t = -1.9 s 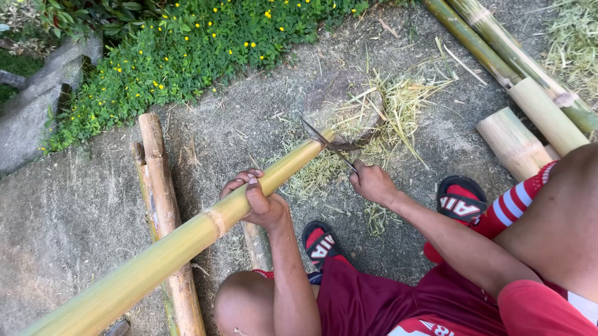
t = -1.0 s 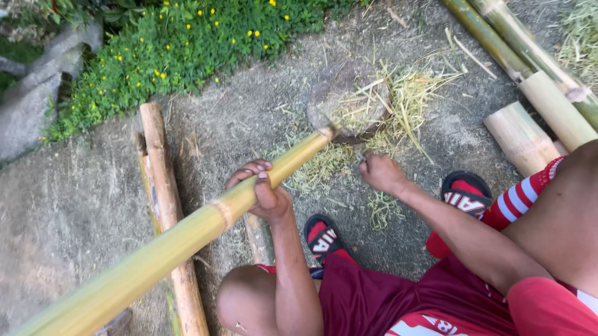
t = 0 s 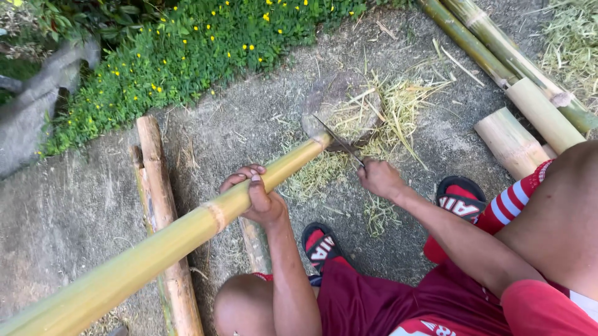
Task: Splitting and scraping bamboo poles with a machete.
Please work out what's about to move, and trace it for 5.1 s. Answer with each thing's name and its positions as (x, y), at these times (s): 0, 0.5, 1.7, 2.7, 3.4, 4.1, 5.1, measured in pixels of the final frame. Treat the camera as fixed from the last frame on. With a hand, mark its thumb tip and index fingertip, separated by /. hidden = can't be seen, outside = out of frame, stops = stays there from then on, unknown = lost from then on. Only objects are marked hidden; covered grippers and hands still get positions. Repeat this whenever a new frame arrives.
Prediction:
long scraped yellow bamboo pole: (190, 232) (185, 232) (183, 234) (190, 229) (192, 232) (194, 236) (202, 238)
machete: (346, 147) (339, 151) (330, 150) (344, 147) (334, 151) (343, 146) (330, 147)

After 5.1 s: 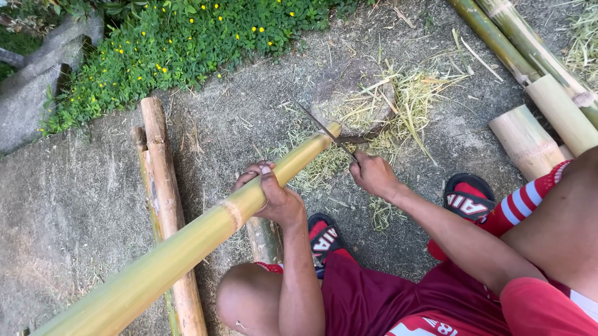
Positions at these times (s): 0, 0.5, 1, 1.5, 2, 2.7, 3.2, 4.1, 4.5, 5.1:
long scraped yellow bamboo pole: (206, 231) (208, 236) (194, 232) (182, 228) (178, 231) (177, 232) (178, 235) (177, 228) (174, 225) (174, 225)
machete: (336, 140) (345, 140) (349, 143) (353, 144) (342, 150) (343, 150) (346, 151) (343, 150) (347, 150) (338, 151)
left hand: (265, 171)/(250, 175) (268, 177)/(251, 180) (256, 173)/(239, 176) (240, 180)/(227, 181) (233, 184)/(223, 185) (233, 185)/(223, 187) (236, 185)/(223, 185) (238, 177)/(226, 178) (232, 177)/(225, 179) (226, 171)/(222, 180)
right hand: (360, 163)/(358, 167) (367, 162)/(366, 163) (365, 163)/(366, 161) (363, 154)/(354, 161) (354, 162)/(351, 172) (353, 162)/(353, 174) (357, 161)/(352, 171) (349, 164)/(349, 173) (353, 161)/(353, 171) (348, 164)/(350, 177)

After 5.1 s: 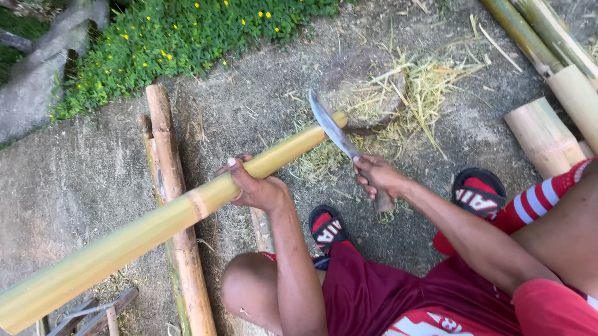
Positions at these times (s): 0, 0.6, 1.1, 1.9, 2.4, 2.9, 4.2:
long scraped yellow bamboo pole: (178, 215) (185, 214) (198, 218) (195, 219) (198, 221) (192, 221) (183, 221)
machete: (346, 146) (339, 133) (348, 130) (346, 133) (352, 135) (347, 136) (344, 138)
left hand: (231, 162)/(228, 171) (234, 164)/(231, 168) (249, 162)/(240, 170) (247, 167)/(244, 171) (250, 168)/(241, 172) (244, 168)/(240, 172) (241, 166)/(235, 169)
right hand: (356, 159)/(357, 173) (366, 162)/(365, 157) (372, 162)/(367, 159) (366, 162)/(363, 159) (372, 160)/(366, 155) (368, 162)/(365, 156) (367, 160)/(362, 156)

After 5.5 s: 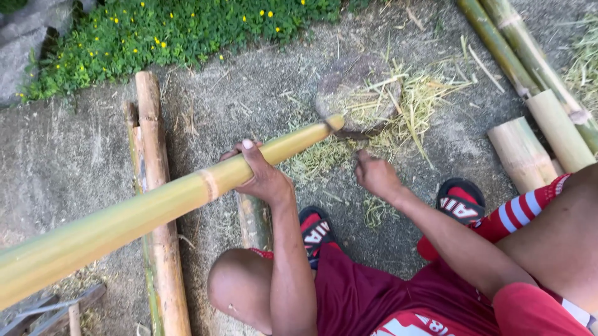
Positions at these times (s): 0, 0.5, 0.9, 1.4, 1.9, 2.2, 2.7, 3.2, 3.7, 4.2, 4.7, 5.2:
long scraped yellow bamboo pole: (178, 199) (175, 202) (176, 200) (172, 203) (177, 206) (177, 209) (179, 206) (187, 208) (193, 206) (198, 209) (204, 214) (211, 211)
machete: (344, 140) (353, 136) (341, 140) (355, 138) (336, 137) (340, 138) (356, 132) (358, 136) (360, 135) (360, 137) (339, 138) (328, 160)
left hand: (246, 144)/(238, 151) (238, 149)/(233, 156) (240, 147)/(236, 154) (236, 152)/(232, 160) (239, 153)/(231, 161) (235, 157)/(228, 164) (250, 163)/(231, 164) (261, 154)/(246, 156) (269, 159)/(255, 159) (276, 160)/(262, 160) (282, 164)/(268, 162) (302, 166)/(289, 160)
right hand: (361, 166)/(359, 160) (372, 164)/(369, 160) (362, 166)/(361, 164) (378, 164)/(371, 159) (363, 168)/(360, 161) (363, 166)/(360, 155) (377, 165)/(373, 149) (380, 160)/(376, 161) (385, 161)/(380, 163) (379, 162)/(378, 164) (368, 165)/(368, 166) (358, 183)/(360, 178)

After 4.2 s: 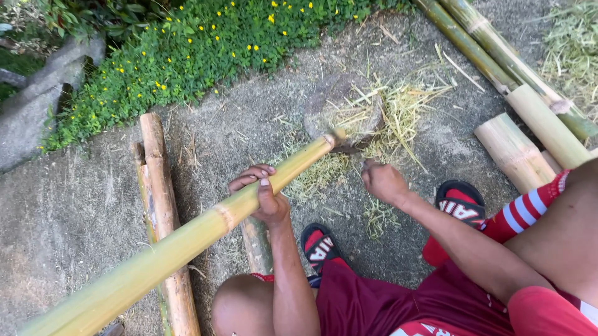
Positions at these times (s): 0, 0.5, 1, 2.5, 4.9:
long scraped yellow bamboo pole: (198, 233) (205, 238) (212, 234) (136, 131) (264, 230)
machete: (351, 149) (332, 151) (323, 171) (381, 154) (381, 162)
thin green bamboo pole: (467, 45) (467, 45) (467, 45) (467, 45) (496, 62)
left hand: (263, 180)/(250, 181) (269, 183)/(255, 182) (286, 183)/(274, 178) (236, 167)/(202, 171) unknown
right hand: (369, 172)/(369, 174) (357, 176)/(358, 177) (347, 194)/(349, 189) (398, 185)/(401, 159) (560, 127)/(586, 123)

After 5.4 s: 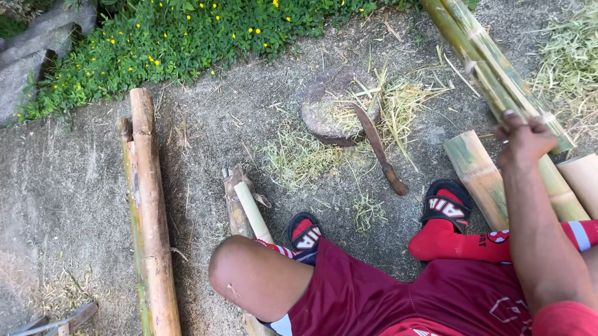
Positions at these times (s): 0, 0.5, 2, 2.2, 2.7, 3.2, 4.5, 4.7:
long scraped yellow bamboo pole: (254, 215) (234, 189) (518, 155) (520, 152) (523, 161) stops
thin green bamboo pole: (472, 61) (416, 75) stops
thick green-streaked bamboo pole: (505, 70) (517, 62) (517, 62) (517, 62) (517, 62) (526, 66) (455, 137) (403, 135)
right hand: (512, 112)/(524, 115) (421, 158)/(426, 148) (518, 163)/(537, 153) (510, 146)/(520, 136) (452, 141)/(458, 126) (559, 132)/(558, 129) (364, 226)/(353, 214) (365, 193)/(364, 189)

